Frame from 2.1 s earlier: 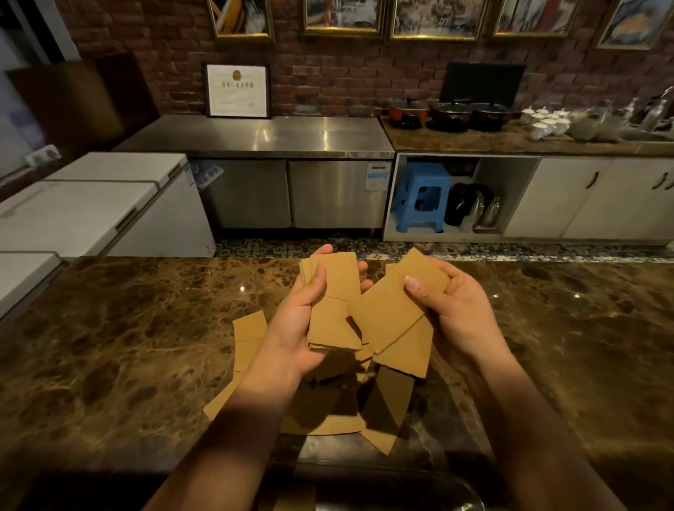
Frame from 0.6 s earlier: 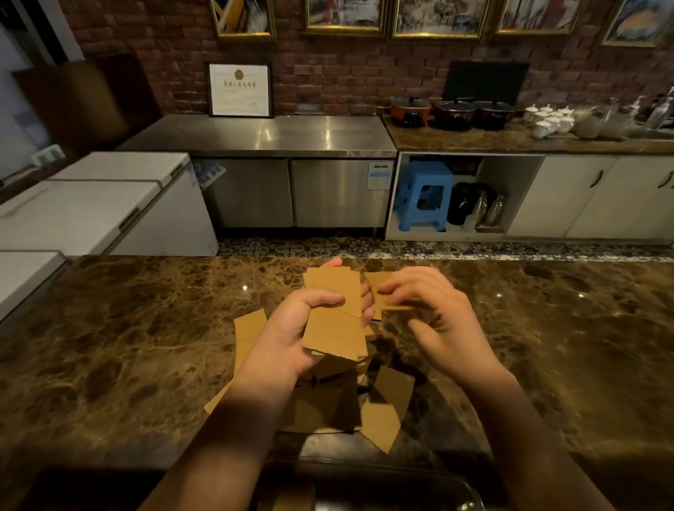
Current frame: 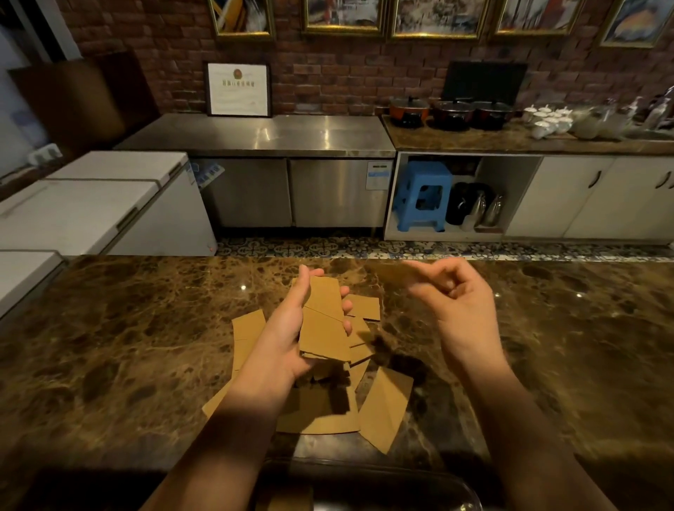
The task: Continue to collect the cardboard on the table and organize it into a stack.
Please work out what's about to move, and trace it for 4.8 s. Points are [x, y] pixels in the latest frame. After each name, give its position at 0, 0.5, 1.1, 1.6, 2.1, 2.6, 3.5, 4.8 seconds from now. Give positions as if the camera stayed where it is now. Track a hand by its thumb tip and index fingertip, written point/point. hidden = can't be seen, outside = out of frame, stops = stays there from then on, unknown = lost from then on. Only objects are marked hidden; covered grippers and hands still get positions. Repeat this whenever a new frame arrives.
stack of brown cardboard sleeves: [323, 318] [308, 323] [262, 341] [277, 321] [315, 320] [308, 306] [311, 311] [324, 319]
small bunch of cardboard sleeves: hidden [345, 320] [332, 329] [382, 294] [392, 287] [408, 267] [371, 297] [363, 330]
brown cardboard sleeve: [395, 274] [346, 303] [346, 303] hidden hidden hidden hidden hidden
left hand: [311, 266]/[332, 272] [306, 279]/[314, 283] [257, 307]/[272, 311] [273, 284]/[278, 279] [338, 311]/[343, 275] [312, 296]/[311, 245] [306, 264]/[328, 263] [318, 278]/[347, 297]
right hand: [409, 286]/[418, 274] [366, 330]/[348, 316] [308, 365]/[330, 321] [379, 298]/[375, 281] [378, 300]/[372, 273] [404, 276]/[397, 257] [360, 310]/[357, 289] [379, 334]/[359, 315]

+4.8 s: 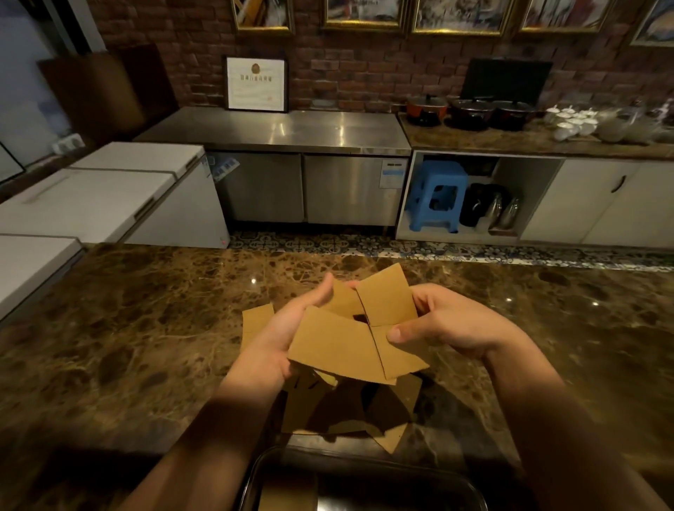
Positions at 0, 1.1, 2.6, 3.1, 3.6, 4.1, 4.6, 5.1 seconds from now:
stack of brown cardboard sleeves: [335, 316] [347, 319] [391, 298] [464, 348] [458, 348] [454, 349] [460, 344] [445, 279]
small bunch of cardboard sleeves: [374, 329] [359, 315] hidden hidden hidden hidden hidden hidden
left hand: [331, 275]/[359, 295] [328, 271]/[347, 265] [407, 282]/[396, 247] [449, 308]/[455, 319] [440, 301]/[456, 301] [439, 308]/[453, 307] [443, 303]/[453, 305] [471, 296]/[449, 250]
right hand: [390, 334]/[370, 313] [357, 317]/[353, 285] [406, 310]/[397, 300] [473, 342]/[485, 329] [507, 327]/[503, 313] [498, 333]/[494, 319] [458, 352]/[476, 333] [458, 313]/[466, 288]

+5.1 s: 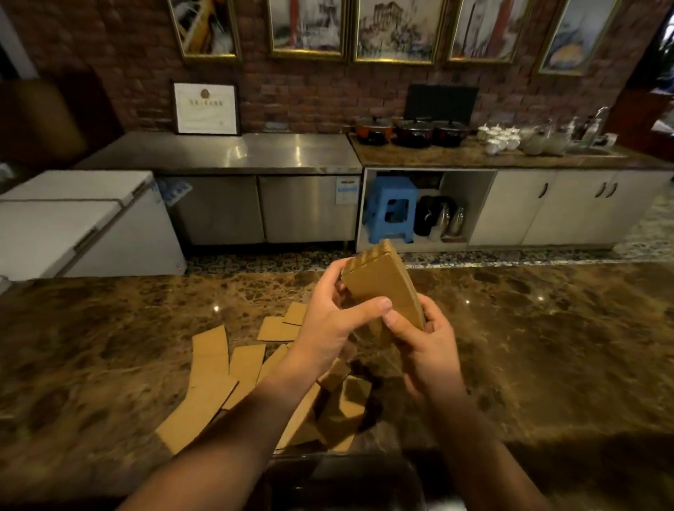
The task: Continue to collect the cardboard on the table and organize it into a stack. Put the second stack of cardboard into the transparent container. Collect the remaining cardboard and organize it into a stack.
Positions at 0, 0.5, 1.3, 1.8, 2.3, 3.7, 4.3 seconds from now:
stack of brown cardboard sleeves: [383, 287] [397, 305] [350, 497] outside outside stops
stack of brown cardboard sleeves: hidden hidden hidden hidden hidden [274, 322] [274, 301]
left hand: [389, 298]/[372, 260] [392, 352]/[394, 300] [186, 463]/[183, 421] outside/[205, 505] [200, 494]/[194, 461] [276, 300]/[274, 291] [251, 268]/[278, 264]
right hand: [382, 315]/[392, 292] [346, 360]/[344, 305] outside/[336, 446] outside outside/[286, 509] [337, 316]/[332, 309] [313, 301]/[311, 289]

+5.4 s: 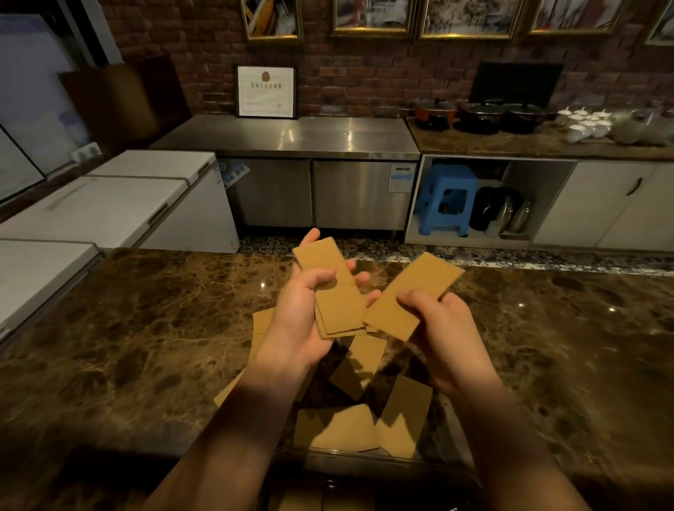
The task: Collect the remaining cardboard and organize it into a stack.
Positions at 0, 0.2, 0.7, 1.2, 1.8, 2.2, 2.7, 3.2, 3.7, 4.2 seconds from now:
stack of brown cardboard sleeves: [333, 289] [334, 297] [340, 313] [290, 329] [293, 332] [308, 327] [328, 299] [330, 299] [346, 314] [287, 330]
brown cardboard sleeve: [359, 365] [359, 365] [359, 365] [356, 365] [378, 319] [378, 297] [405, 270] [383, 293] [361, 315] hidden
brown cardboard sleeve: [369, 309] [369, 309] [369, 309] [369, 309] [355, 305] [351, 297] [366, 275] [328, 273] hidden hidden
left hand: [335, 268]/[329, 228] [335, 272]/[341, 244] [345, 288]/[350, 262] [284, 299]/[295, 301] [290, 304]/[292, 296] [306, 298]/[308, 287] [319, 253]/[324, 240] [322, 268]/[343, 264] [323, 261]/[352, 259] [274, 287]/[293, 286]
right hand: [398, 290]/[392, 285] [404, 292]/[394, 297] [344, 324]/[347, 292] [347, 376]/[388, 327] [370, 321]/[380, 297] [368, 295]/[377, 278] [385, 272]/[401, 254] [388, 272]/[373, 267] [362, 290]/[361, 284] [384, 424]/[402, 369]

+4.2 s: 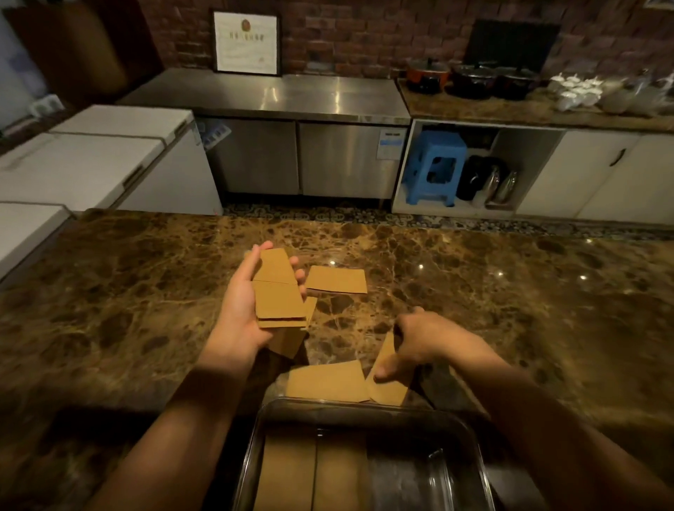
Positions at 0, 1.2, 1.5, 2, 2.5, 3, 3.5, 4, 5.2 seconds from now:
stack of brown cardboard sleeves: [278, 288] [280, 296] [285, 271] [303, 264] [307, 263] [291, 245] [285, 265] [327, 291] [294, 292]
brown cardboard sleeve: [391, 371] [350, 284] [349, 266] [364, 231] [365, 244] [347, 300] [385, 264] [366, 244] hidden
brown cardboard sleeve: [337, 279] [321, 266] [303, 245] [321, 183] [306, 265] [299, 236] [322, 286] [333, 285] hidden
left hand: [264, 244]/[284, 244] [271, 260]/[281, 251] [279, 233]/[286, 218] [292, 214]/[304, 202] [320, 245]/[314, 204] [300, 224]/[283, 208] [259, 200]/[310, 213] [342, 269]/[347, 231] [290, 252]/[300, 240]
right hand: [375, 377]/[392, 327] [334, 276]/[342, 274] [336, 241]/[327, 242] [361, 216]/[356, 203] [365, 277]/[336, 259] [347, 259]/[343, 249] [367, 245]/[355, 239] [357, 208]/[350, 212] [334, 306]/[312, 298]

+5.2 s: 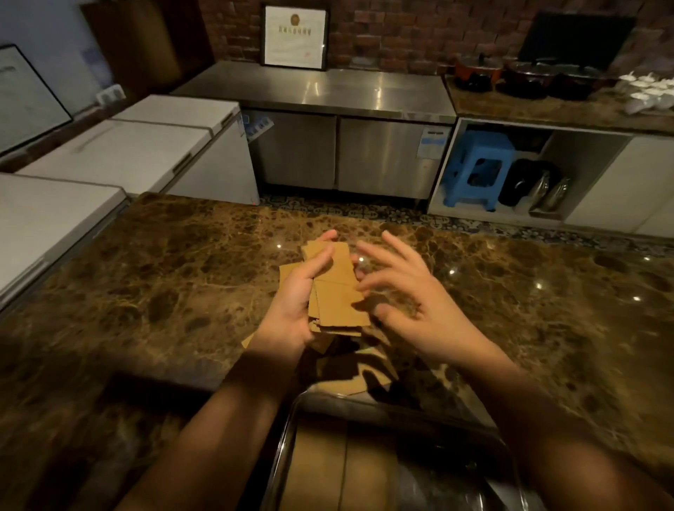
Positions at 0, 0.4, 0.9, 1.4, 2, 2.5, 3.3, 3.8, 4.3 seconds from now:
stack of brown cardboard sleeves: [336, 286] [248, 290] [250, 292] [297, 282] [345, 253] [339, 265] [361, 298] [361, 282] [360, 266]
brown cardboard sleeve: [355, 372] [346, 372] [331, 334] [383, 292] hidden hidden hidden hidden hidden
brown cardboard sleeve: [327, 323] [327, 323] [306, 323] [362, 293] [428, 247] [424, 238] [438, 211] [383, 248] [380, 255]
left hand: [336, 246]/[345, 234] [238, 259]/[247, 247] [240, 260]/[245, 249] [291, 250]/[295, 232] [355, 241]/[341, 197] [334, 208]/[349, 204] [380, 253]/[400, 232] unknown
right hand: [377, 304]/[357, 294] [351, 394]/[342, 333] [347, 356]/[338, 317] [378, 302]/[376, 292] [413, 248]/[399, 239] [409, 258]/[402, 240] [434, 211]/[421, 193] [383, 262]/[381, 244] [407, 258]/[387, 216]

